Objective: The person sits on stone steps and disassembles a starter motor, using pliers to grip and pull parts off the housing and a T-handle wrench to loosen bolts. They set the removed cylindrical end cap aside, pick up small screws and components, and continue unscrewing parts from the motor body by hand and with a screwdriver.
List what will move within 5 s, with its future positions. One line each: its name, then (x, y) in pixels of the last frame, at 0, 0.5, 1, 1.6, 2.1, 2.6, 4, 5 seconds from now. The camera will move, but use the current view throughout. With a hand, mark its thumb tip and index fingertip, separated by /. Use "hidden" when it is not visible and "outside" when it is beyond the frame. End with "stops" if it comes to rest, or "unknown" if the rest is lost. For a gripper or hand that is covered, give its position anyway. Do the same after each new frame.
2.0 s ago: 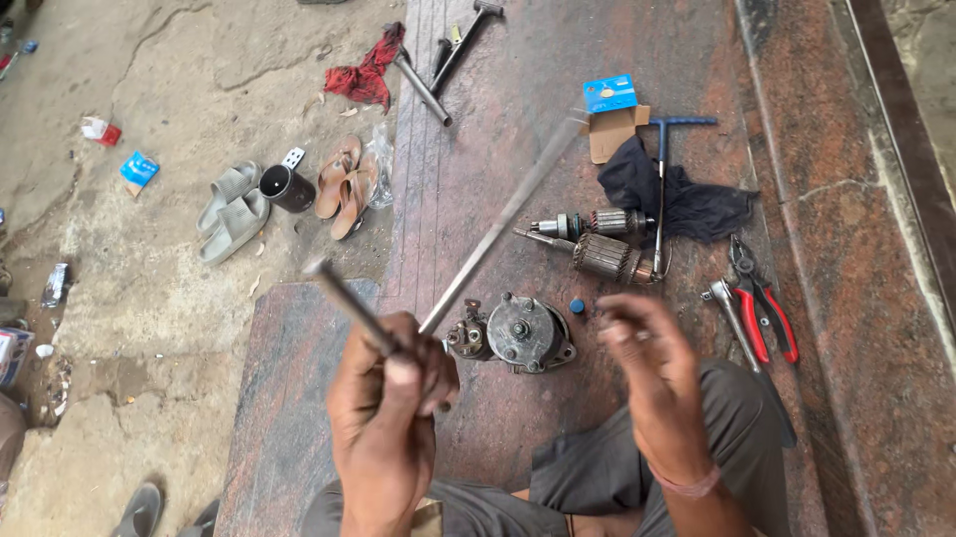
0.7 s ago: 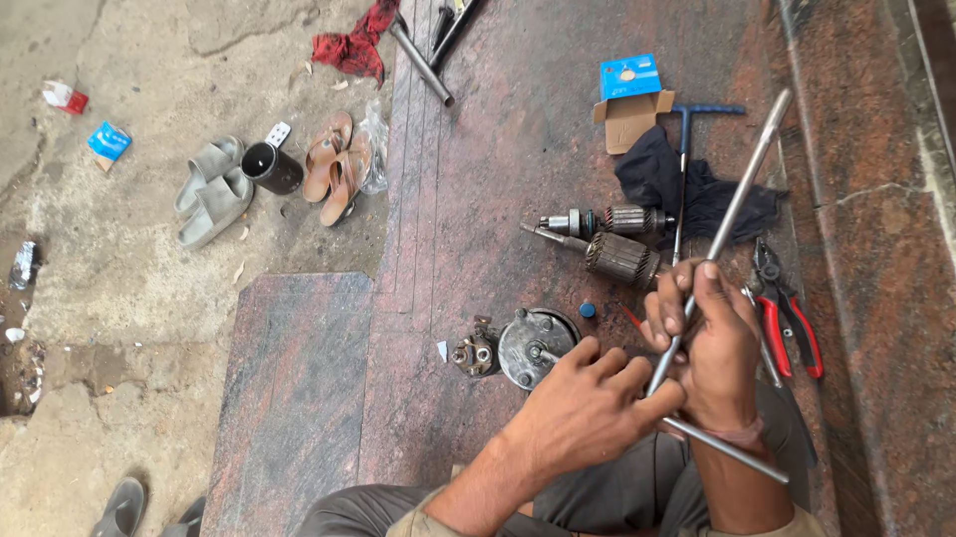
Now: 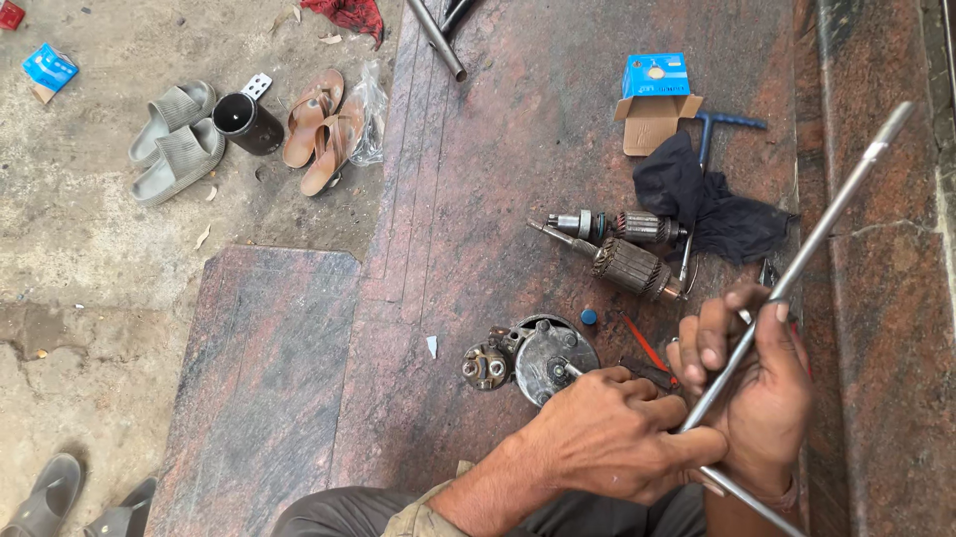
steel T-handle wrench: (783, 286) (775, 287) (771, 269) (765, 260) (760, 250) (746, 243) (657, 236) (650, 218)
red-handled pliers: (768, 274) (780, 296) (760, 328) outside outside hidden (933, 452) (920, 419)
left hand: (700, 477)/(680, 452) (695, 466)/(685, 445) (708, 462)/(695, 438) (716, 464)/(697, 438) (707, 456)/(691, 435) (707, 444)/(697, 421) (738, 353)/(689, 352) (704, 332)/(691, 331)
right hand: (789, 304)/(732, 322) (737, 340)/(791, 284) (707, 331)/(790, 301) outside outside outside (915, 455)/(877, 414) (885, 413)/(860, 374)

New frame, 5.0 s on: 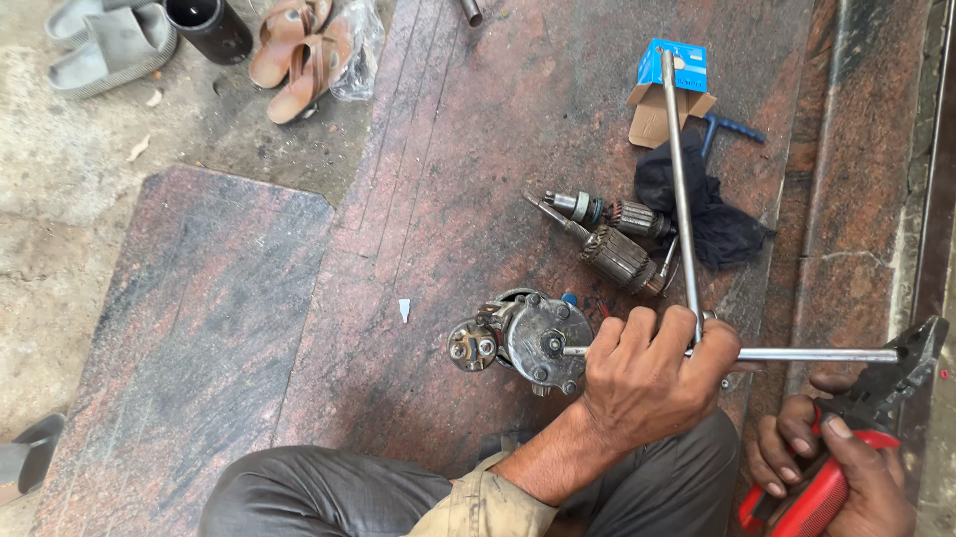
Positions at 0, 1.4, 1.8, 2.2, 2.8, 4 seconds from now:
steel T-handle wrench: (686, 224) (658, 227) (660, 232) (651, 228) (773, 331) (475, 527)
red-handled pliers: (851, 430) (899, 383) (947, 440) (905, 374) (782, 335) (574, 388)
starter motor: (535, 342) (535, 342) (535, 342) (535, 342) (535, 342) (514, 358)
left hand: (718, 339)/(706, 336) (719, 311)/(696, 308) (730, 313)/(693, 313) (699, 315)/(685, 315) (797, 419)/(771, 422) outside/(391, 533)
right hand: (841, 425)/(822, 388) (840, 376)/(843, 331) (870, 355)/(871, 329) (849, 357)/(852, 350) (748, 338)/(766, 331) (494, 410)/(557, 348)

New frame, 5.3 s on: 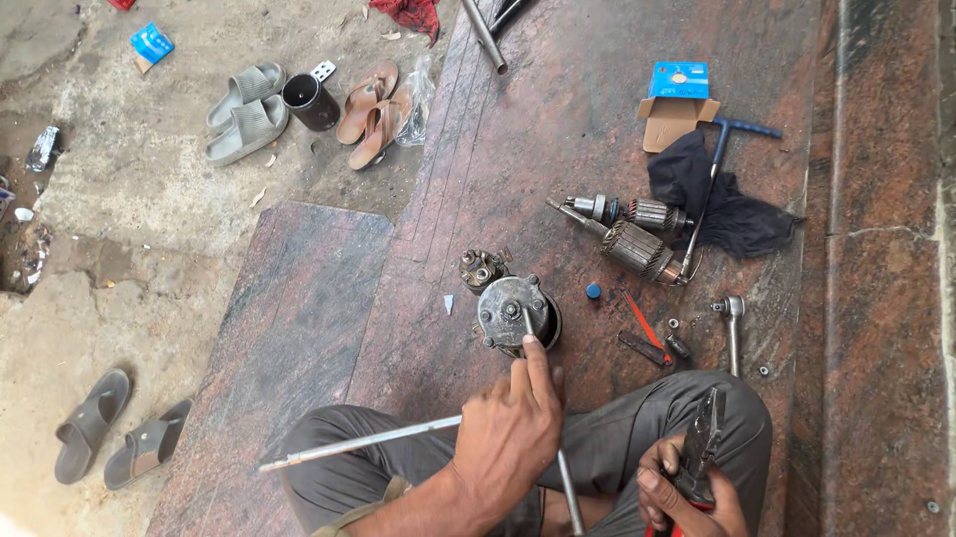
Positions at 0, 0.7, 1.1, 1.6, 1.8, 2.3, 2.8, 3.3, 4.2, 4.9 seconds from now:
steel T-handle wrench: (411, 431) (416, 460) (415, 472) (425, 468) (422, 446) (417, 478) (427, 483) (430, 491) (432, 495) (435, 499)
red-handled pliers: (693, 474) (678, 470) (654, 495) outside (672, 530) (695, 510) (697, 514) (677, 508) (702, 536) outside
left hand: (552, 385)/(524, 338) (551, 401)/(529, 339) (564, 401)/(531, 342) (557, 401)/(534, 339) (567, 389)/(536, 327) (545, 414)/(516, 354) (555, 414)/(524, 350) (561, 403)/(525, 348) stops
right hand: (645, 477)/(668, 470) (642, 512)/(668, 426) (632, 512)/(691, 450) (632, 508)/(697, 493) (630, 485)/(687, 476) (647, 492)/(728, 479) (651, 505)/(738, 493) (640, 506)/(688, 484) (650, 519)/(691, 520) (699, 523)/(724, 504)

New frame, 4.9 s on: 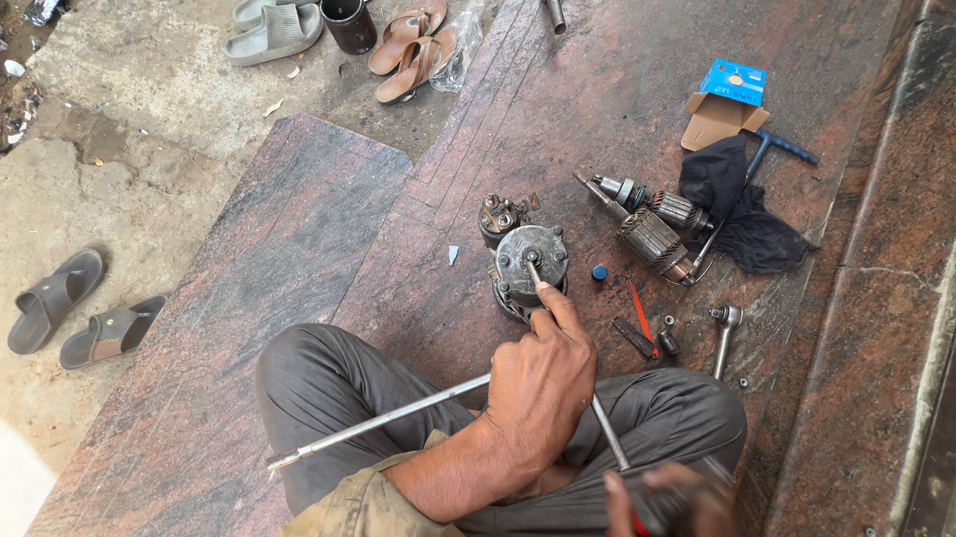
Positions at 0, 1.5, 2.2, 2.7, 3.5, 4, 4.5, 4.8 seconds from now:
steel T-handle wrench: (418, 406) (426, 391) (420, 373) (420, 393) (427, 398) (326, 371) (361, 282) (369, 276)
red-handled pliers: (665, 504) (634, 484) (619, 455) (617, 464) (629, 501) (635, 446) (604, 431) (642, 384)
left hand: (562, 341)/(538, 281) (567, 345)/(548, 281) (561, 322)/(544, 259) (554, 350)/(529, 284) (548, 351)/(522, 281) (417, 257)/(406, 245) (434, 221)/(432, 224) (436, 252)/(447, 205)
right hand: (657, 487)/(683, 476) (594, 473)/(663, 459) (572, 407)/(605, 367) (588, 463)/(640, 425) (593, 473)/(631, 436) (613, 455)/(637, 388) (594, 452)/(577, 414) (620, 392)/(632, 354)

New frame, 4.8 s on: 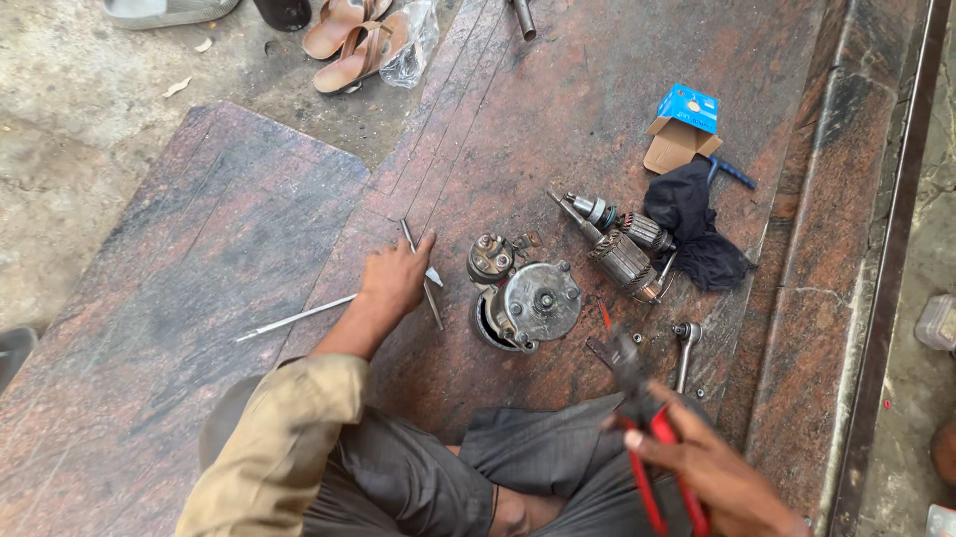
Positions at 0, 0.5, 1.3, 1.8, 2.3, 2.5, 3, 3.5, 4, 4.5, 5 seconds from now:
red-handled pliers: (650, 425) (607, 275) (605, 281) (607, 274) (606, 259) (610, 238) (624, 209) (614, 202) (603, 188) (623, 197) (647, 310)
left hand: (419, 282)/(430, 230) (490, 244)/(495, 215) (525, 304)/(514, 277) (527, 300)/(509, 282) (560, 327)/(486, 217) (550, 326)/(488, 213) (545, 324)/(481, 204) (540, 330)/(475, 209) (543, 314)/(471, 209) (539, 339)/(468, 230) (542, 340)/(491, 218)
right hand: (633, 437)/(632, 391) (627, 315)/(568, 260) (617, 281)/(591, 260) (621, 276)/(590, 254) (626, 270)/(587, 237) (648, 254)/(579, 214) (635, 219)/(592, 203) (640, 220)/(573, 204) (630, 219)/(565, 198) (616, 255)/(561, 216) (668, 344)/(646, 299)

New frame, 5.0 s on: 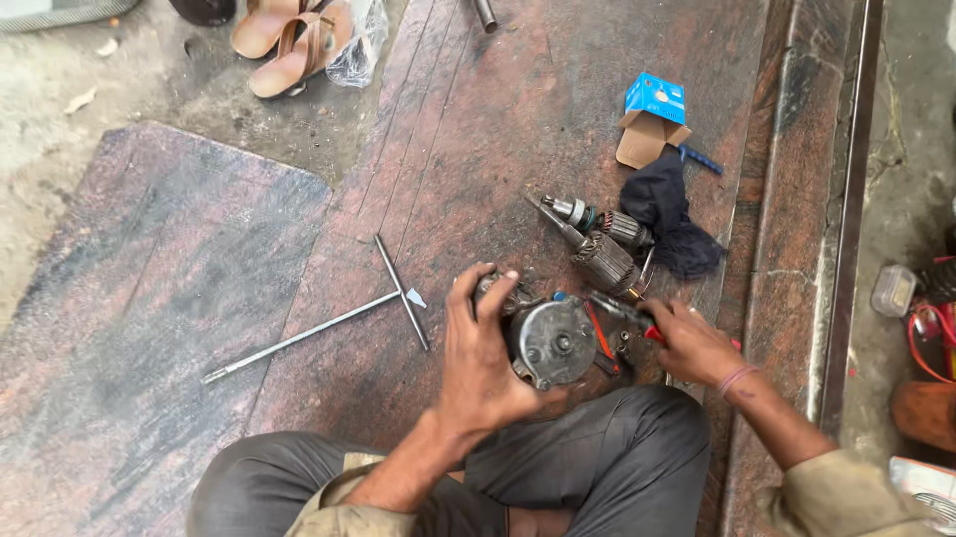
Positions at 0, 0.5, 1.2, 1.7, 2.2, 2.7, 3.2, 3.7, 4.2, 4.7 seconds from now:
red-handled pliers: (642, 319) (656, 330) (639, 328) (639, 328) (641, 319) (647, 330) (736, 348) (700, 313) stops
starter motor: (547, 339) (548, 347) (525, 346) (519, 331) stops
large armature with long shaft: (603, 263) (603, 263) (603, 263) (603, 263) (603, 263) (603, 263) (603, 263) (603, 263) (600, 291) (612, 291)
left hand: (561, 385)/(502, 270) (587, 396)/(483, 296) (519, 371)/(470, 320) (374, 281)/(348, 245) (381, 317)/(370, 279) (384, 317)/(369, 277) (441, 362)/(455, 288) (462, 352)/(472, 318) (470, 348)/(457, 342) (472, 353)/(460, 338)
right hand: (667, 352)/(641, 308) (669, 344)/(660, 297) (531, 394)/(536, 291) (631, 254)/(644, 242) (627, 345)/(645, 308) (644, 354)/(658, 321) (713, 350)/(738, 344) (646, 289)/(680, 256) (599, 313)/(613, 258) (595, 261)/(621, 221)

